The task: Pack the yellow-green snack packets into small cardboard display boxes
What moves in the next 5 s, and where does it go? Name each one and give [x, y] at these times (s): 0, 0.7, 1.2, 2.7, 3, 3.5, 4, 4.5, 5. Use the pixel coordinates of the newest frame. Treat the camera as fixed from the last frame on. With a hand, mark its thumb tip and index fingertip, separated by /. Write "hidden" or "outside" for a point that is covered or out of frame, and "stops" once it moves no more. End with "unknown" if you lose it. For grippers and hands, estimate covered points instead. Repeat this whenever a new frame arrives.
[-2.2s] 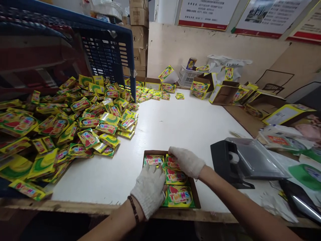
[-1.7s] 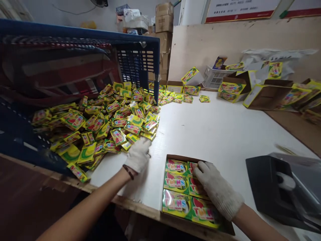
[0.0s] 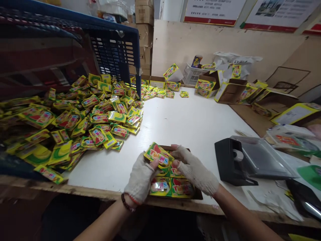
yellow-green snack packet: [159, 156] [156, 169] [157, 173] hidden hidden hidden hidden hidden hidden
yellow-green snack packet: hidden hidden [161, 158] [155, 153] [158, 154] stops
yellow-green snack packet: hidden hidden [123, 133] [144, 151] [143, 151] [173, 165] [179, 159] stops
yellow-green snack packet: hidden hidden [93, 144] [93, 144] [93, 144] [93, 144] [122, 154] [160, 168] [179, 171]
left hand: [162, 159]/[159, 154] [103, 140]/[107, 133] [123, 149]/[133, 139] [143, 155]/[145, 156] [137, 154]/[142, 146] [173, 185]/[172, 165] [105, 152]/[108, 144] [149, 168]/[153, 156] [123, 135]/[129, 132]
right hand: [173, 161]/[168, 152] [160, 175]/[159, 174] [167, 154]/[165, 148] [156, 149]/[156, 151] [162, 161]/[156, 159] [177, 165]/[173, 169] [180, 184]/[171, 180] [165, 163]/[162, 153] [181, 165]/[178, 164]

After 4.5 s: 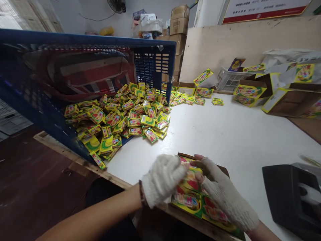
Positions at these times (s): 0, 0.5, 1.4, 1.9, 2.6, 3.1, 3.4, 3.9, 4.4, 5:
yellow-green snack packet: [191, 178] [211, 187] hidden hidden hidden hidden hidden hidden hidden hidden
yellow-green snack packet: hidden hidden [213, 181] [208, 184] [209, 188] [208, 187] [210, 186] [215, 188] [215, 188] hidden
yellow-green snack packet: hidden hidden [191, 158] [193, 159] [195, 158] [194, 158] [194, 158] [222, 169] [215, 171] [211, 171]
left hand: [179, 175]/[183, 163] [152, 136]/[156, 134] [192, 163]/[187, 157] [193, 158]/[188, 153] [196, 163]/[189, 157] [194, 161]/[188, 157] [192, 159]/[188, 157] [200, 179]/[197, 172] [216, 197]/[209, 177] [163, 129]/[163, 125]
right hand: [197, 174]/[193, 163] [214, 181]/[209, 179] [223, 174]/[221, 163] [218, 188]/[205, 177] [215, 198]/[206, 186] [217, 200]/[203, 187] [213, 191]/[210, 193] [225, 163]/[218, 163] [217, 176]/[213, 174] [218, 185]/[203, 172]

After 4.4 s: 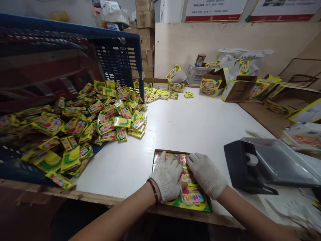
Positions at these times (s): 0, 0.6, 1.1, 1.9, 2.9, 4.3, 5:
yellow-green snack packet: hidden hidden hidden [134, 153] [158, 163] [192, 190] [188, 196]
yellow-green snack packet: hidden hidden [113, 142] [113, 142] [113, 142] hidden [130, 150]
left hand: [189, 183]/[183, 167] [139, 129]/[138, 125] unknown
right hand: [190, 164]/[187, 162] [191, 171]/[178, 163] [191, 167]/[180, 158] [164, 187]/[160, 182] [166, 155]/[160, 147] [189, 179]/[184, 180] [184, 175]/[181, 163]

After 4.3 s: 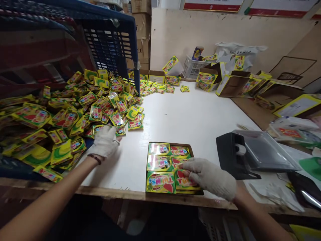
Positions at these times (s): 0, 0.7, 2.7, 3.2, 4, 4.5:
yellow-green snack packet: [187, 179] [183, 185] hidden hidden hidden hidden
yellow-green snack packet: hidden [126, 142] [170, 146] [183, 150] [177, 152] [177, 150]
left hand: [121, 137]/[119, 131] [127, 148]/[126, 137] [158, 145]/[170, 138] [160, 141]/[162, 140] [163, 148]/[163, 144] [164, 150]/[164, 143]
right hand: [184, 169]/[179, 171] [179, 166]/[176, 155] unknown

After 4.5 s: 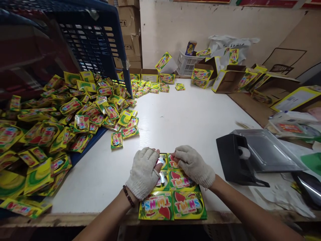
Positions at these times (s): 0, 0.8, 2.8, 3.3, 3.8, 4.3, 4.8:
clear plastic sheet: hidden hidden [275, 141] [226, 123] [166, 178] [162, 184] [175, 157]
left hand: [161, 163]/[161, 154] [167, 161]/[167, 151] [173, 182]/[176, 166] [175, 161]/[167, 128] [148, 146]/[144, 147] [143, 142]/[136, 140] [169, 200]/[166, 154]
right hand: [176, 157]/[171, 159] [173, 156]/[169, 148] [253, 141]/[253, 137] [269, 138]/[269, 145] [182, 149]/[185, 148] [181, 165]/[187, 161] [173, 201]/[174, 198]

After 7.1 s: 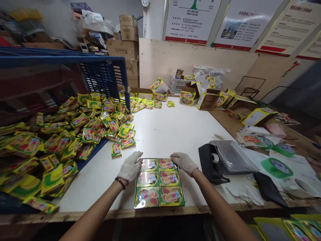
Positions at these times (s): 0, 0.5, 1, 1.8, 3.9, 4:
cardboard display box: [160, 182] [160, 182] [160, 182] [160, 180] [168, 162] [167, 163]
clear plastic sheet: [157, 182] [158, 184] [158, 182] [157, 180] [166, 162] [165, 162]
left hand: [142, 160]/[143, 157] [160, 166]/[162, 166] [177, 182]/[178, 167] [177, 182]/[178, 166] [166, 183]/[172, 180] [161, 185]/[170, 182]
right hand: [171, 158]/[170, 160] [174, 161]/[170, 160] [183, 201]/[179, 200] [227, 177]/[226, 182] unknown

